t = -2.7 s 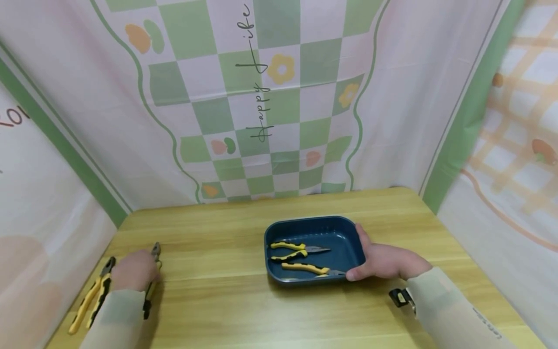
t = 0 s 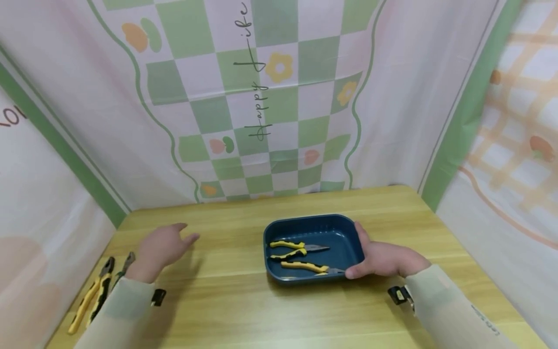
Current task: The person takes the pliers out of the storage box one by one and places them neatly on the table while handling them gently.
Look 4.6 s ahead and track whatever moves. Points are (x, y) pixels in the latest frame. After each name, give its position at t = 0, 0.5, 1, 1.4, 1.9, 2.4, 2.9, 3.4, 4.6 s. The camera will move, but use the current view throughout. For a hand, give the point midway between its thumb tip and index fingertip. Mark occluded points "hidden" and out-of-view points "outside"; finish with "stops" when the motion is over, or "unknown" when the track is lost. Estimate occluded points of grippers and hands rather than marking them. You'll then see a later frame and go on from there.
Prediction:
left hand: (204, 232) (256, 223) (288, 231) (297, 237) (293, 253) (299, 252) (302, 243) (304, 240) (302, 234)

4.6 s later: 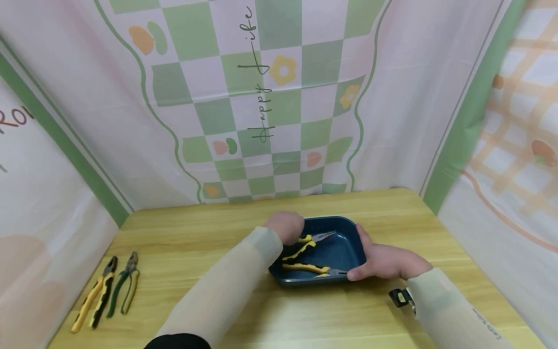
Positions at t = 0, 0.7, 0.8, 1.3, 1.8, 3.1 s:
yellow and black needle-nose pliers: (306, 242) (294, 228) (289, 226) (277, 217) (256, 219) (230, 246)
left hand: (304, 235) (292, 234) (290, 233) (281, 226) (259, 230) (243, 251)

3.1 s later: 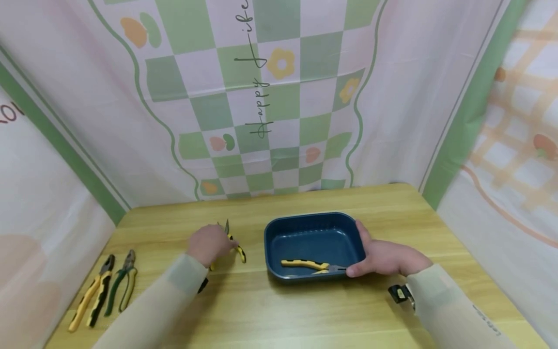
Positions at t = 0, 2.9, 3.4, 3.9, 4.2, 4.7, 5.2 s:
yellow and black needle-nose pliers: (228, 243) hidden hidden hidden hidden (147, 275) (147, 275)

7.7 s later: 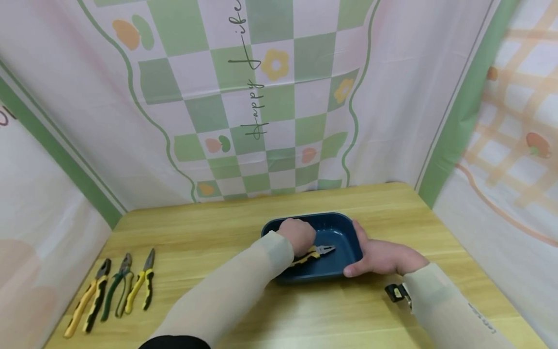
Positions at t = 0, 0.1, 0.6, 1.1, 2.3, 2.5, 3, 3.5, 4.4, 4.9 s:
yellow and black combination pliers: (307, 255) (306, 253) (306, 245) (305, 234) (252, 211) (246, 217) (238, 240) (238, 244) (207, 262) (181, 270)
left hand: (315, 245) (315, 243) (310, 238) (305, 235) (256, 220) (249, 225) (240, 244) (250, 249) (223, 272) (195, 278)

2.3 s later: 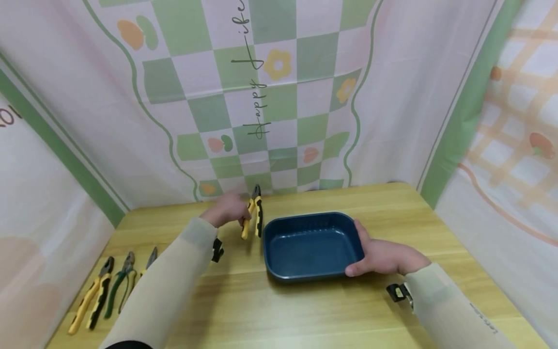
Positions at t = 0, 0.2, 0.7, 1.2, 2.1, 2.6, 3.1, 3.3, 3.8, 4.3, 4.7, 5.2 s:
yellow and black combination pliers: (254, 210) (248, 216) (240, 239) (240, 243) (209, 261) (184, 269) (175, 273) (173, 274) stops
dark blue storage box: (314, 246) (314, 246) (314, 246) (314, 246) (314, 246) (314, 246) (314, 246) (314, 246) (313, 246) (314, 246) (312, 251) (304, 261)
left hand: (258, 220) (251, 224) (242, 243) (252, 248) (225, 270) (197, 277) (189, 280) stops

